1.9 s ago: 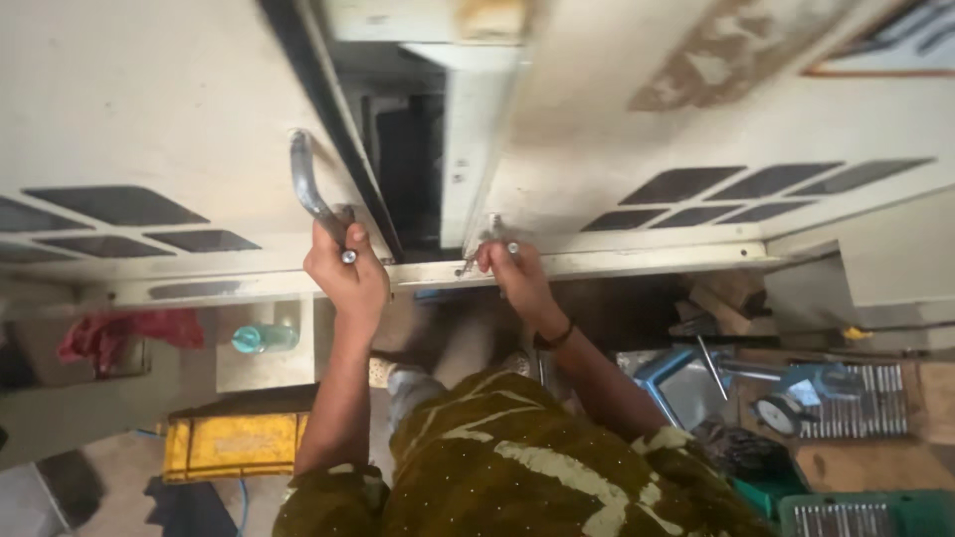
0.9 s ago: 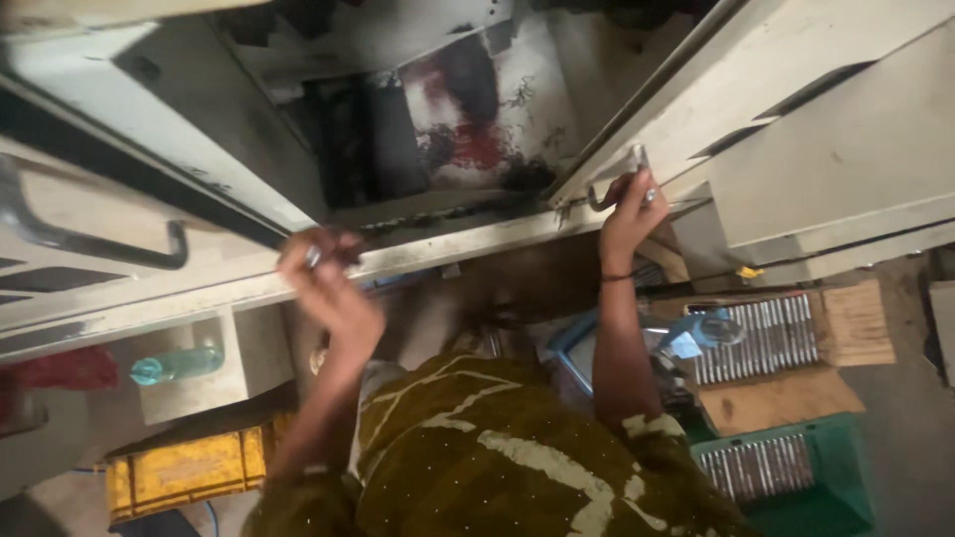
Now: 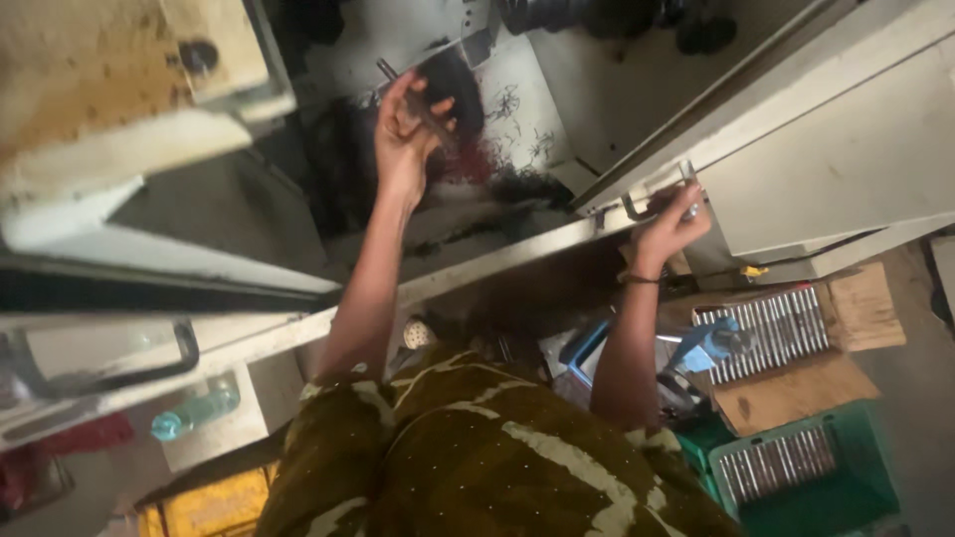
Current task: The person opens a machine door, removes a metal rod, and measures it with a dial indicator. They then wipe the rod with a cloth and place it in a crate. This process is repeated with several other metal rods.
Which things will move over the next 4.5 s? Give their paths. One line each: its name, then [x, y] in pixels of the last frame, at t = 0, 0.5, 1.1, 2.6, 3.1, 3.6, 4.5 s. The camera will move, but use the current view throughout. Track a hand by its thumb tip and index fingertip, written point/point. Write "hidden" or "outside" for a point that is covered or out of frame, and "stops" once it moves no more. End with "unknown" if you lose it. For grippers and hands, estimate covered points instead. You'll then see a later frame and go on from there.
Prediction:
cream sliding machine door with windows and stickers: [776, 104] [818, 88] [819, 107] [792, 105] [764, 114] [768, 107] [760, 121]
metal rod: [416, 104] [426, 12] outside outside [482, 5] outside outside
metal rod: [692, 209] [696, 216] [701, 225] [706, 219] stops
left hand: [438, 123]/[415, 66] outside outside outside outside outside [495, 11]/outside
right hand: [702, 179]/[665, 197] [703, 191]/[670, 204] [708, 197]/[676, 209] [713, 190]/[676, 205] [717, 189]/[681, 204] [720, 184]/[683, 203] [713, 189]/[679, 211]

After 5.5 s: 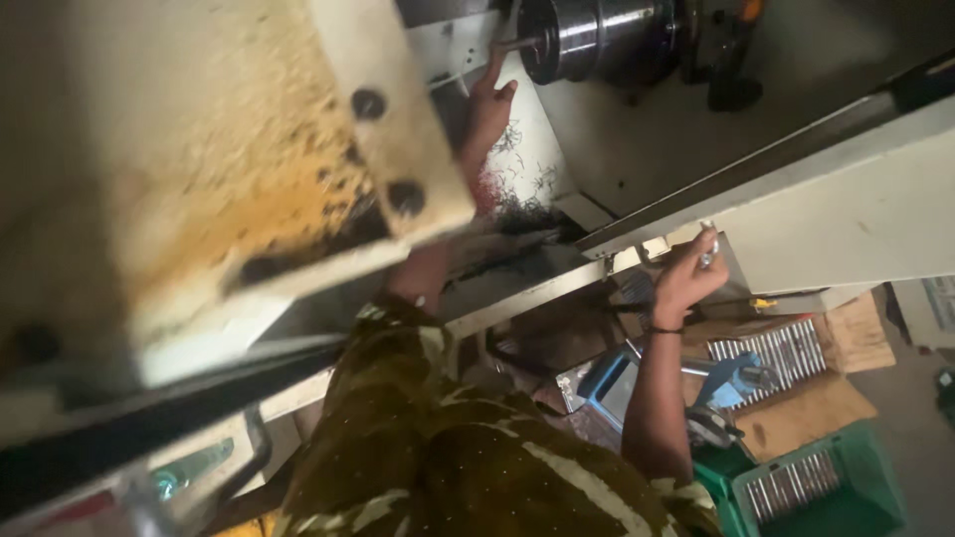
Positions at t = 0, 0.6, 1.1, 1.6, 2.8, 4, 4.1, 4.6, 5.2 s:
cream sliding machine door with windows: [134, 485] [134, 485] [170, 465] [163, 388] [189, 384] stops
cream sliding machine door with windows and stickers: [776, 172] [718, 130] [621, 191] [542, 183] [586, 241] stops
metal rod: [707, 257] [586, 266] [457, 303] [385, 309] outside [559, 479] [575, 484] [620, 504] [659, 514]
metal rod: hidden hidden hidden [290, 443] outside [481, 508] [500, 511] [549, 512] [586, 511]
left hand: [531, 57]/outside [356, 425]/[278, 473] [262, 346]/[267, 349] [307, 356]/[231, 333] outside outside/[424, 533] outside outside/[517, 532] outside/[558, 522]
right hand: [709, 229]/[682, 245] [570, 250]/[563, 264] [432, 305]/[443, 307] [356, 323]/[358, 305] outside [503, 488]/[484, 471] [521, 490]/[503, 472] [562, 502]/[551, 479] [598, 506]/[585, 486]

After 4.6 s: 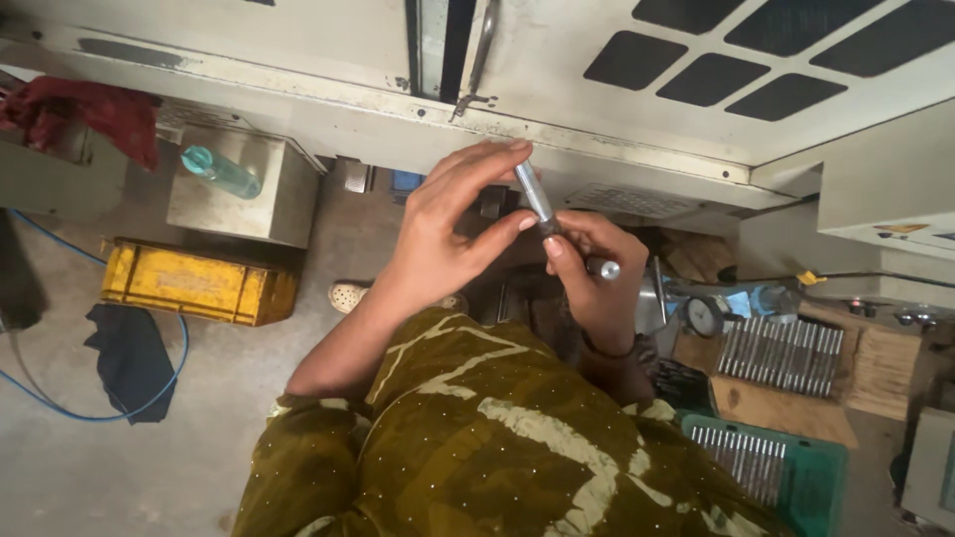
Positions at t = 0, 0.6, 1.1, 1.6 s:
metal rod: [601, 268] [632, 291] stops
metal rod: [543, 212] [576, 232] stops
left hand: [527, 219]/[525, 149] [562, 242]/[562, 176] stops
right hand: [551, 240]/[552, 216] [581, 259]/[580, 234] stops

